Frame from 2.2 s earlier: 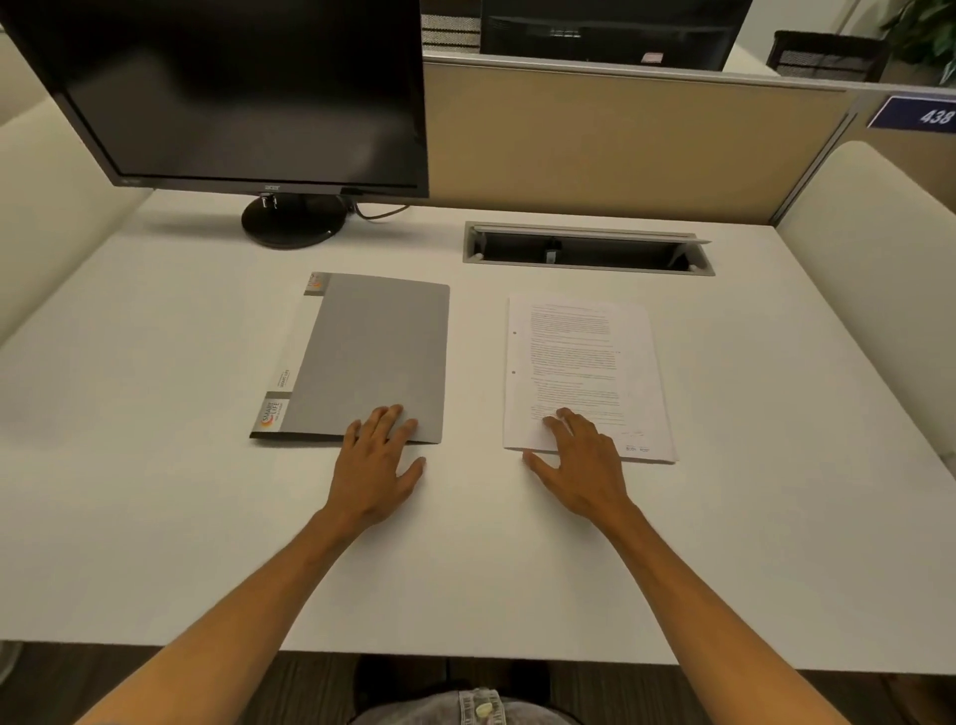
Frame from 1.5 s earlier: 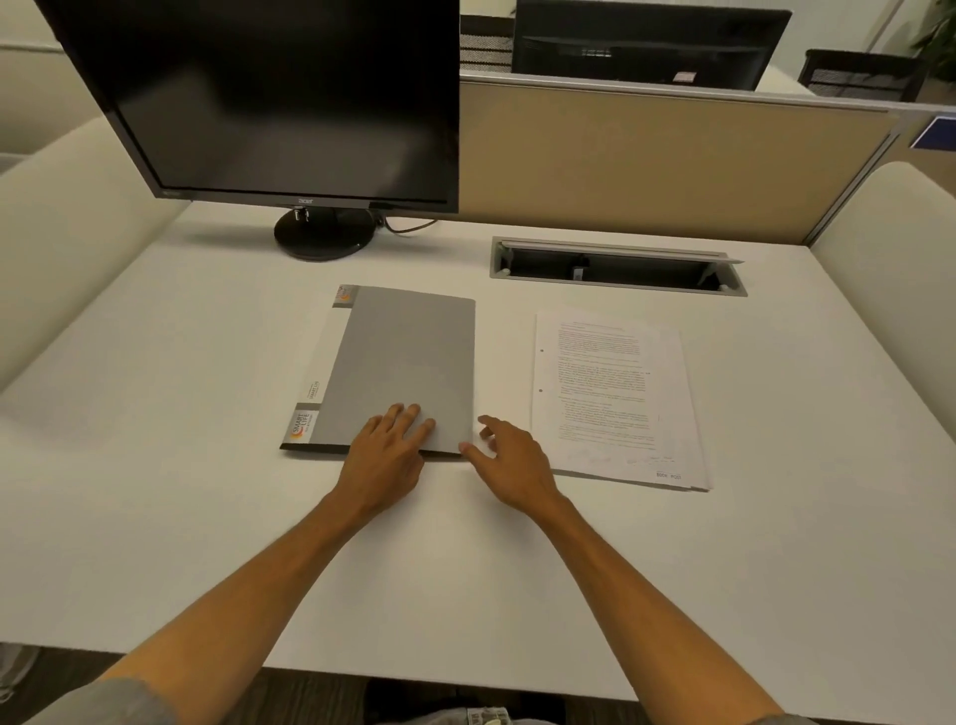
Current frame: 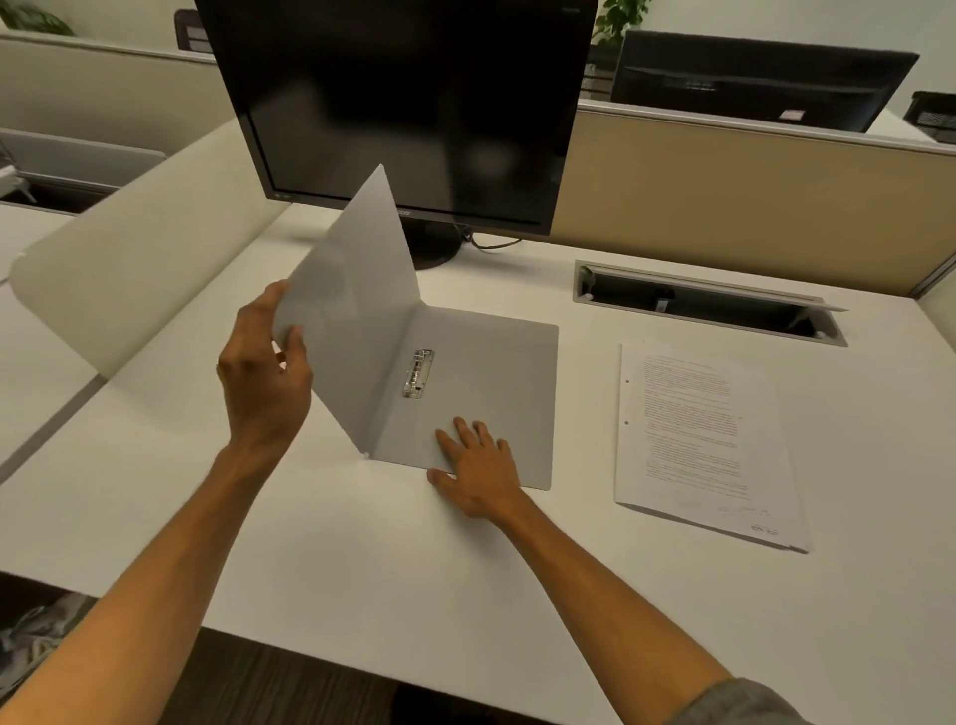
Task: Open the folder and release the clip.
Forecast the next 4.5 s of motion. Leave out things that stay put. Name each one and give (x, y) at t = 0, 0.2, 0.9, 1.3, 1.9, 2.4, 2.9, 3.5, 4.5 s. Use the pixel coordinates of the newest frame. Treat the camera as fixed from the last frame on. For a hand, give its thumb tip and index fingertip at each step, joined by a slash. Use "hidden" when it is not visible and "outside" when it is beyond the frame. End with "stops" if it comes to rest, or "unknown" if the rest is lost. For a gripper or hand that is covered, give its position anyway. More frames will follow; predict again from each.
gray clip folder: (414, 359) (403, 361) (416, 386) stops
left hand: (296, 325)/(276, 282) (265, 334)/(243, 299) (281, 421)/(250, 401) (323, 423)/(309, 407) (419, 420)/(403, 389) (421, 417)/(413, 393) stops
right hand: (431, 466)/(441, 427) (438, 470)/(448, 428) (461, 473)/(475, 436) (462, 460)/(473, 434) (429, 429)/(441, 394) (431, 414)/(442, 403) (435, 393)/(442, 400) (432, 381)/(438, 390) (448, 329)/(448, 326)

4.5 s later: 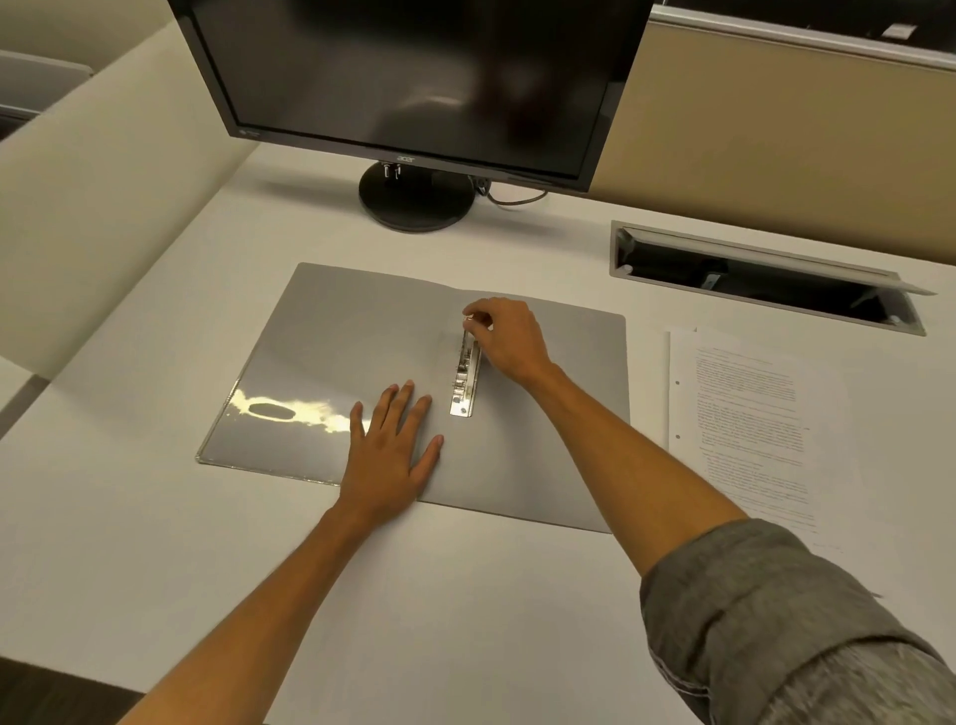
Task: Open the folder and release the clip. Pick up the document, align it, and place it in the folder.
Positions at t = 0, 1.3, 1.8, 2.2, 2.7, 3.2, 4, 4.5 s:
stack of printed white pages: (765, 435) (765, 435) (765, 435) (765, 435) (775, 451) (773, 457) (776, 461) (793, 467)
left hand: (437, 433)/(425, 398) (545, 459)/(524, 432) (680, 461)/(644, 424) (720, 462)/(665, 441) (740, 459)/(690, 429) (738, 437)/(695, 431) (743, 463)/(730, 443) (782, 458)/(765, 431)
right hand: (466, 319)/(465, 314) (604, 390)/(604, 375) (783, 464)/(794, 437) (811, 495)/(845, 468) (816, 497)/(853, 466) (826, 500)/(857, 472) (827, 500)/(859, 469) (830, 502)/(865, 467)

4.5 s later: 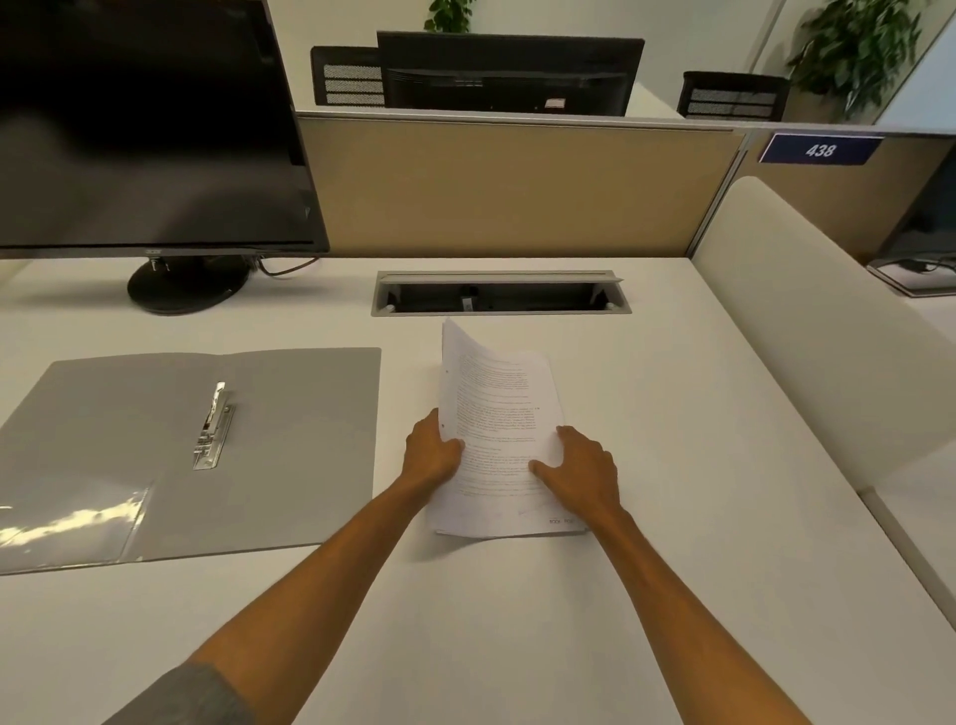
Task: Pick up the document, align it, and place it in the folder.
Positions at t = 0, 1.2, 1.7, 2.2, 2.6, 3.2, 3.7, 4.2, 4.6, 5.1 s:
stack of printed white pages: (502, 438) (517, 370) (523, 369) (510, 391) (481, 427) (334, 432) (301, 433) (289, 432) (286, 435) (285, 438)
left hand: (469, 431)/(464, 413) (474, 381)/(461, 354) (480, 395)/(469, 368) (471, 410)/(462, 393) (439, 440)/(432, 413) (286, 462)/(274, 434) (174, 437)/(173, 433) (194, 416)/(197, 401) (207, 395)/(221, 380) (212, 390)/(221, 379)
right hand: (530, 459)/(564, 424) (551, 388)/(564, 371) (551, 402)/(565, 386) (543, 408)/(549, 393) (536, 419)/(527, 410) (385, 437)/(386, 417) (348, 437)/(348, 419) (332, 433)/(336, 418) (330, 434)/(335, 418) (312, 432)/(358, 401)

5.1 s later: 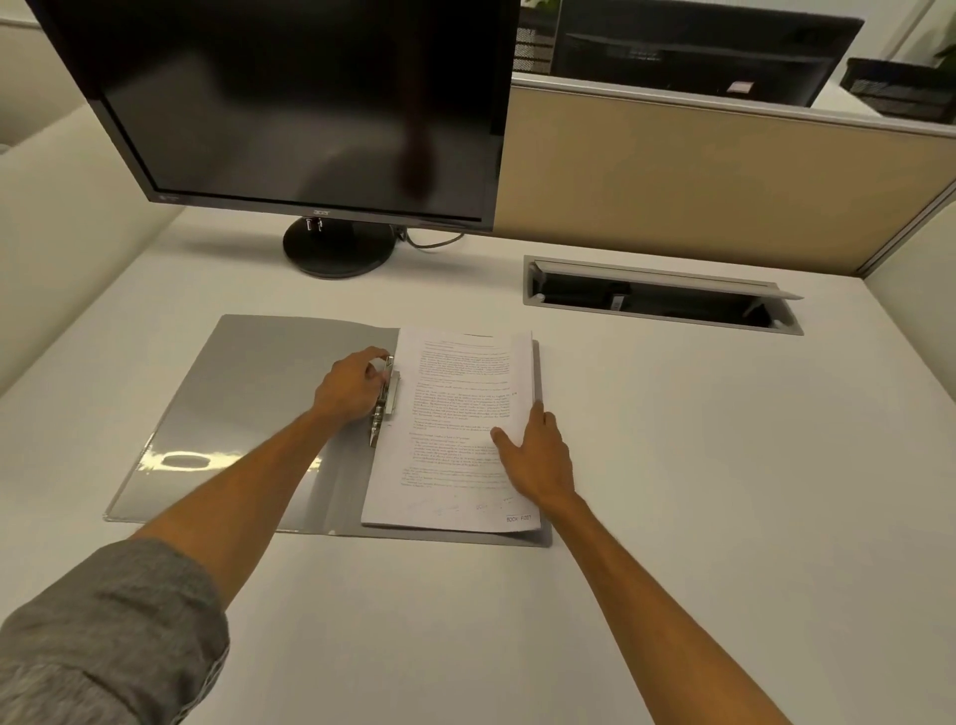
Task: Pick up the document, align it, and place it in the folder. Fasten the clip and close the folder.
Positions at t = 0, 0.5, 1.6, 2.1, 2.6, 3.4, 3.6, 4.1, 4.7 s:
left hand: (386, 367)/(390, 356) (385, 369)/(387, 357) (374, 396)/(377, 387) (371, 424)/(378, 411) (368, 418)/(363, 417) (371, 432)/(346, 410) (370, 432)/(347, 409) (351, 431)/(331, 410) (187, 439)/(140, 460)
right hand: (493, 427)/(531, 399) (521, 439)/(541, 403) (522, 433)/(534, 436) (521, 436)/(529, 431) (391, 457)/(383, 415) (376, 456)/(370, 432) (377, 455)/(371, 434) (369, 460)/(372, 426) (322, 459)/(329, 426)

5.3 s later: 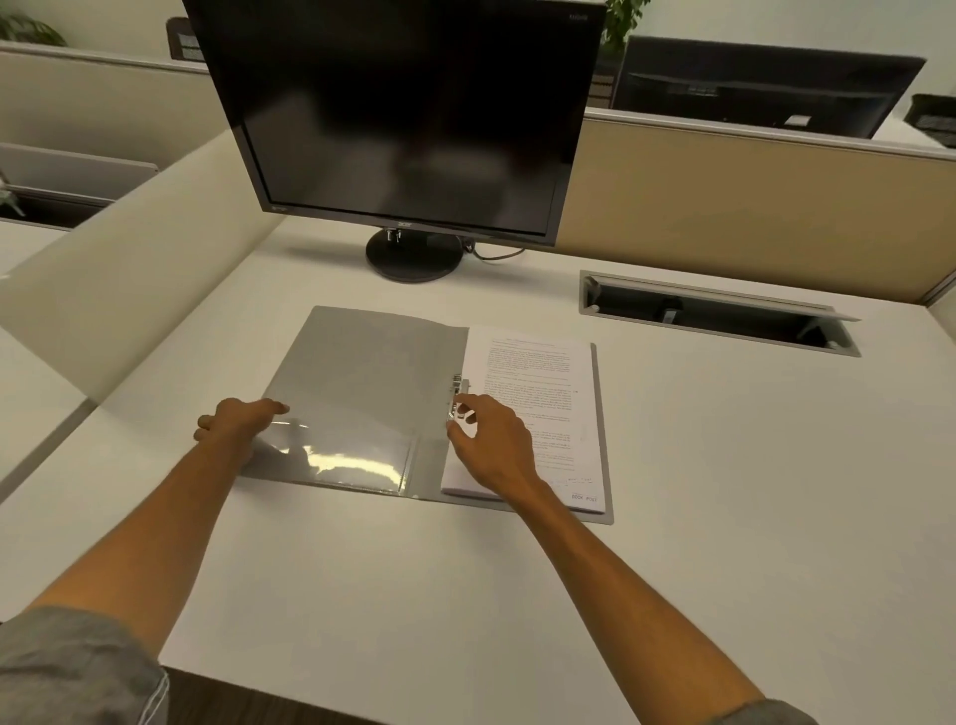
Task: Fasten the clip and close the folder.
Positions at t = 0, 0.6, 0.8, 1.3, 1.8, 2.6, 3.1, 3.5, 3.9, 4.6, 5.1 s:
gray clip folder: (430, 408) (453, 390) (483, 403) (535, 402) (534, 416) (524, 391) (439, 356) (350, 344) (302, 344) (253, 335) (235, 332)
left hand: (286, 409)/(239, 420) (349, 293)/(354, 301) (429, 290)/(446, 309) (512, 386)/(505, 384) (490, 437)/(440, 437) (466, 411)/(446, 391) (363, 401)/(360, 380) (275, 405)/(257, 388) (235, 394)/(208, 373) (232, 373)/(182, 352) (212, 374)/(165, 348)
right hand: (446, 418)/(454, 397) (474, 362)/(479, 352) (515, 316)/(493, 323) (603, 384)/(609, 350) (593, 457)/(614, 467) (582, 405)/(589, 404) (499, 370)/(504, 361) (404, 350)/(420, 339) (358, 352)/(376, 342) (274, 365)/(325, 326) (257, 374)/(291, 338)

